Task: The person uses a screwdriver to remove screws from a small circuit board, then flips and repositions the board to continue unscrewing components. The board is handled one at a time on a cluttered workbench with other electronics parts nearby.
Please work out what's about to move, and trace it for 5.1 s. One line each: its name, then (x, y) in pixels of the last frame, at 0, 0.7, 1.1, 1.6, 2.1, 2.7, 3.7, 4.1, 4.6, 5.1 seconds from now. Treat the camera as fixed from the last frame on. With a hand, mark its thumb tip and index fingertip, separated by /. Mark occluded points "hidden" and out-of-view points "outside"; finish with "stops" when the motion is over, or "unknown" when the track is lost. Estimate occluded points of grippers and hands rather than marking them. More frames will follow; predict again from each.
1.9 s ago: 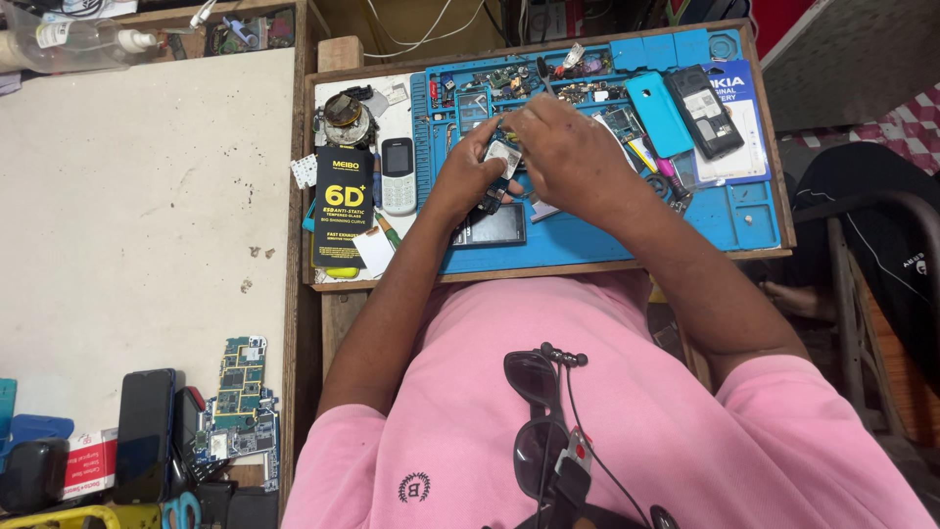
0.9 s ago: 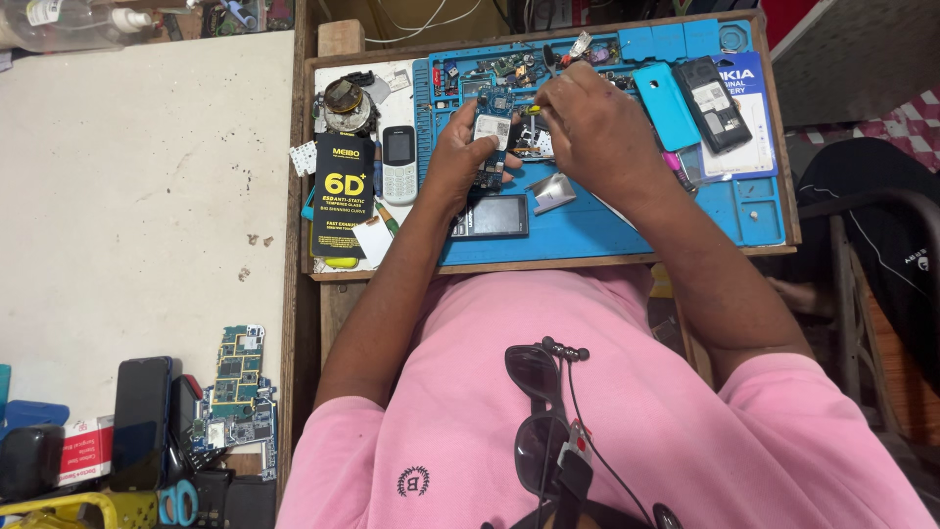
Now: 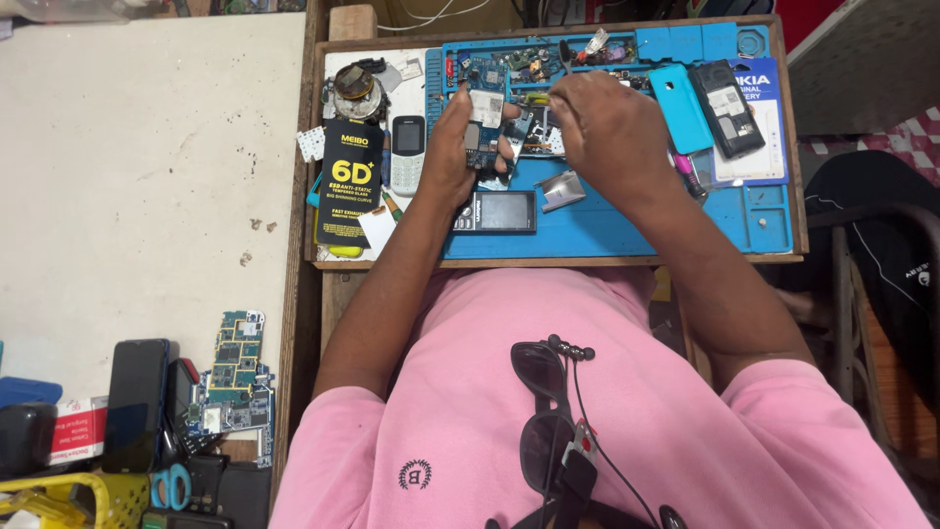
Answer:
small blue circuit board with silver shield: (486, 115) (470, 110) (470, 109) (471, 111) (465, 108) (458, 107) (462, 101) stops
yellow and black screwdriver: (540, 98) (517, 133) (524, 135) (490, 149) (495, 153) (484, 169) (472, 161) (481, 152) (474, 152) (484, 154)
left hand: (462, 92)/(493, 93) (443, 92)/(485, 101) (441, 92)/(484, 100) (441, 93)/(480, 90) (434, 87)/(477, 75) (428, 89)/(469, 74) (431, 83)/(473, 70) (430, 86)/(478, 72) stops
right hand: (550, 102)/(556, 94) (520, 153)/(518, 126) (516, 148)/(521, 117) (502, 160)/(499, 150) (505, 166)/(489, 140) (486, 187)/(487, 163) (486, 178)/(478, 154) (498, 163)/(497, 152) (496, 172)/(483, 158) (495, 163)/(484, 141)

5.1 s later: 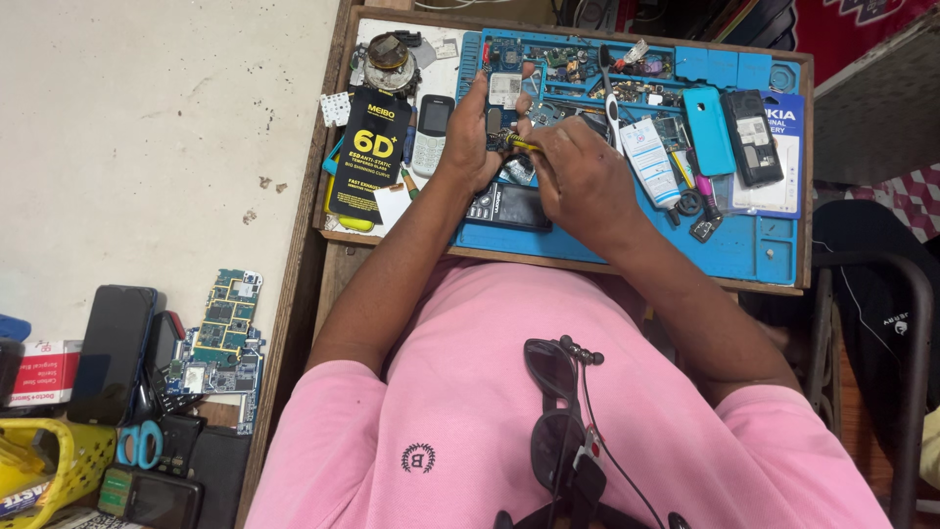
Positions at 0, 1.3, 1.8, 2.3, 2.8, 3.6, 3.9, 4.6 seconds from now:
yellow and black screwdriver: (524, 145) (525, 138) (530, 125) (537, 126) (540, 124) (533, 142) (530, 144) (538, 129)
left hand: (478, 71)/(528, 65) (485, 73)/(532, 69) (487, 73)/(534, 70) (493, 72)/(540, 75) (492, 74)/(542, 78) (478, 74)/(533, 74) stops
right hand: (533, 157)/(528, 132) (533, 144)/(541, 129) (538, 143)/(545, 129) (539, 140)/(546, 119) (550, 129)/(557, 122) (536, 149)/(541, 129) (534, 162)/(533, 134) (545, 153)/(540, 110)

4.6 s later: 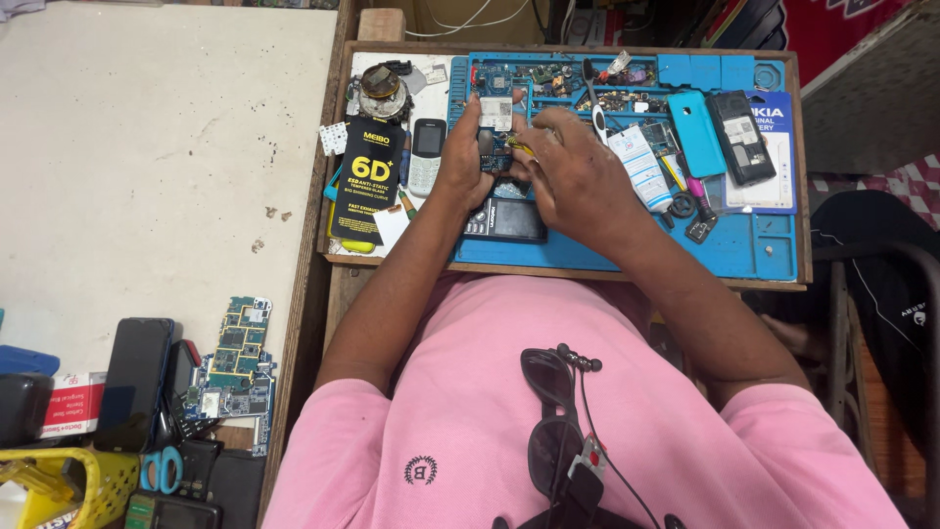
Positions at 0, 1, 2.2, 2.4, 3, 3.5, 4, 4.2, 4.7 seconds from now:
small blue circuit board with silver shield: (496, 118) (489, 116) (482, 115) (480, 115) (477, 116) (490, 119) stops
yellow and black screwdriver: (521, 147) (524, 159) hidden hidden (571, 135) (547, 132) (549, 125) (550, 124) (537, 131)
left hand: (470, 95)/(520, 93) (460, 95)/(509, 92) (456, 93)/(501, 89) (454, 94)/(500, 88) (471, 98)/(499, 104) (506, 116)/(517, 99) (509, 117)/(519, 98) (511, 119)/(518, 98) (524, 122)/(519, 97)
right hand: (530, 168)/(522, 129) (534, 160)/(539, 149) (558, 199)/(552, 190) (560, 198)/(550, 190) (581, 156)/(575, 142) (555, 135)/(553, 144) (554, 139)/(566, 133) (554, 138)/(567, 133) (541, 144)/(552, 138)

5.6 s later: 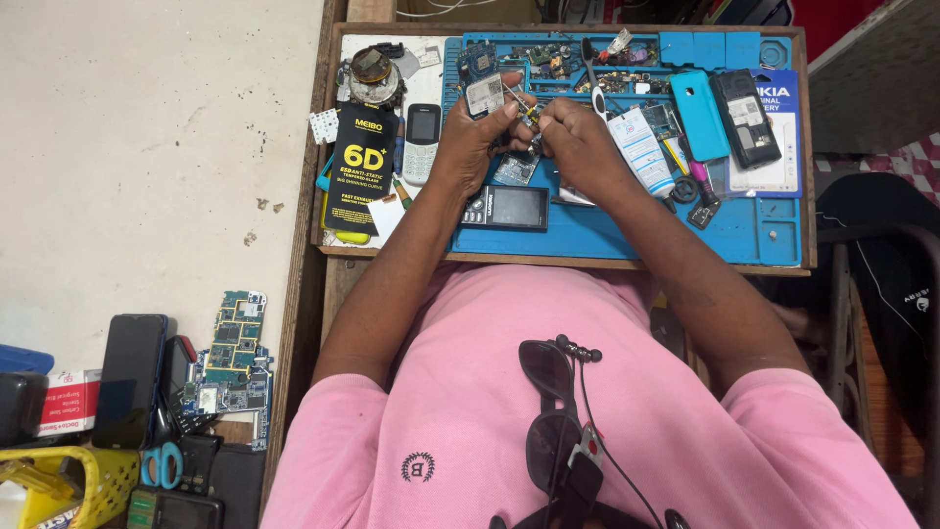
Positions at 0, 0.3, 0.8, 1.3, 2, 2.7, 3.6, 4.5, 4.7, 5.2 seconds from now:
small blue circuit board with silver shield: (486, 98) (472, 96) (491, 107) (501, 115) (498, 108) (504, 112) (497, 106) stops
yellow and black screwdriver: (532, 115) (558, 97) (595, 99) (591, 95) (546, 118) (523, 154) (547, 159) (541, 171) (540, 170) (548, 165)
left hand: (515, 104)/(514, 77) (451, 76)/(496, 72) (464, 77)/(514, 92) (513, 117)/(518, 92) (472, 82)/(512, 83) (478, 76)/(530, 77) (464, 73)/(518, 68) stops
right hand: (546, 121)/(542, 135) (570, 105)/(565, 119) (592, 114)/(585, 76) (600, 120)/(584, 70) (568, 115)/(563, 114) (507, 158)/(506, 148) (523, 152)/(520, 148) (518, 166)/(517, 154) (520, 165)/(518, 153) (525, 156)/(525, 147)

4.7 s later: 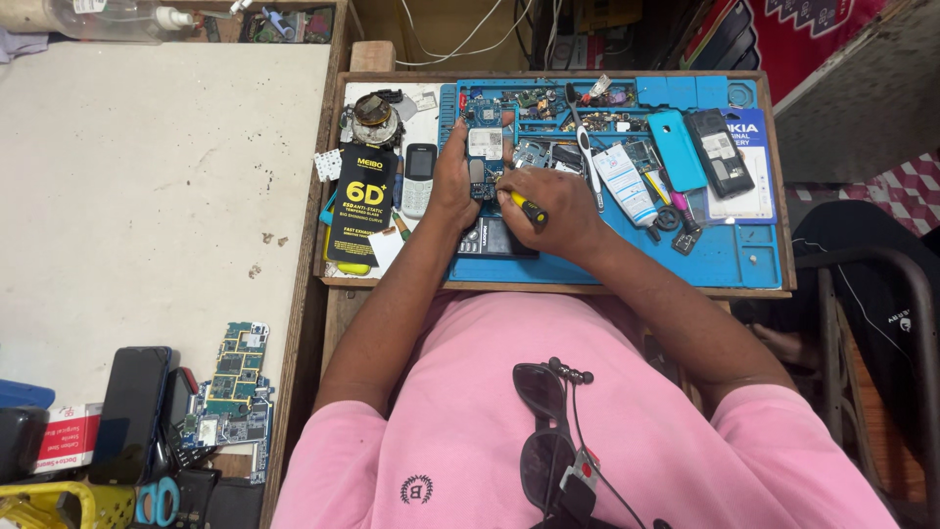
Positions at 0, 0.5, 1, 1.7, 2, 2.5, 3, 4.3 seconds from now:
small blue circuit board with silver shield: (485, 147) (484, 149) (483, 151) (486, 155) (485, 153) (485, 153) (485, 152) (498, 163)
yellow and black screwdriver: (523, 204) (530, 199) (531, 194) (529, 195) (534, 192) (533, 197) (536, 195) (549, 145)
left hand: (459, 118)/(508, 114) (458, 121)/(507, 116) (455, 123)/(504, 119) (461, 125)/(510, 120) (459, 123)/(510, 120) (457, 121)/(508, 118) (458, 123)/(508, 119) (479, 129)/(524, 137)
right hand: (504, 200)/(502, 190) (509, 192)/(508, 184) (510, 189)/(506, 183) (509, 194)/(501, 181) (513, 190)/(506, 181) (511, 195)/(505, 186) (517, 190)/(513, 190) (521, 155)/(526, 165)

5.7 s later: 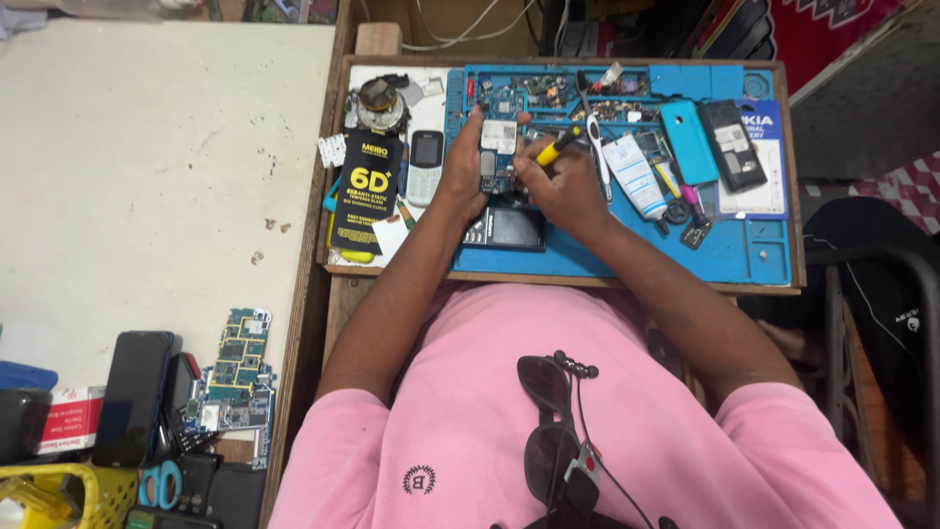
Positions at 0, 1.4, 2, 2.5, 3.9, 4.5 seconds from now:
small blue circuit board with silver shield: (498, 140) (482, 125) (483, 125) (481, 124) (506, 132) (533, 132)
yellow and black screwdriver: (549, 153) (524, 206) (520, 216) (526, 215) (538, 192) (538, 193)
left hand: (474, 106)/(525, 116) (450, 102)/(503, 95) (450, 103)/(503, 95) (450, 102)/(501, 93) (483, 105)/(532, 110) (524, 107)/(529, 90)
right hand: (520, 162)/(520, 166) (502, 196)/(494, 183) (498, 205)/(490, 191) (503, 202)/(496, 192) (513, 180)/(506, 169) (511, 182)/(510, 172)

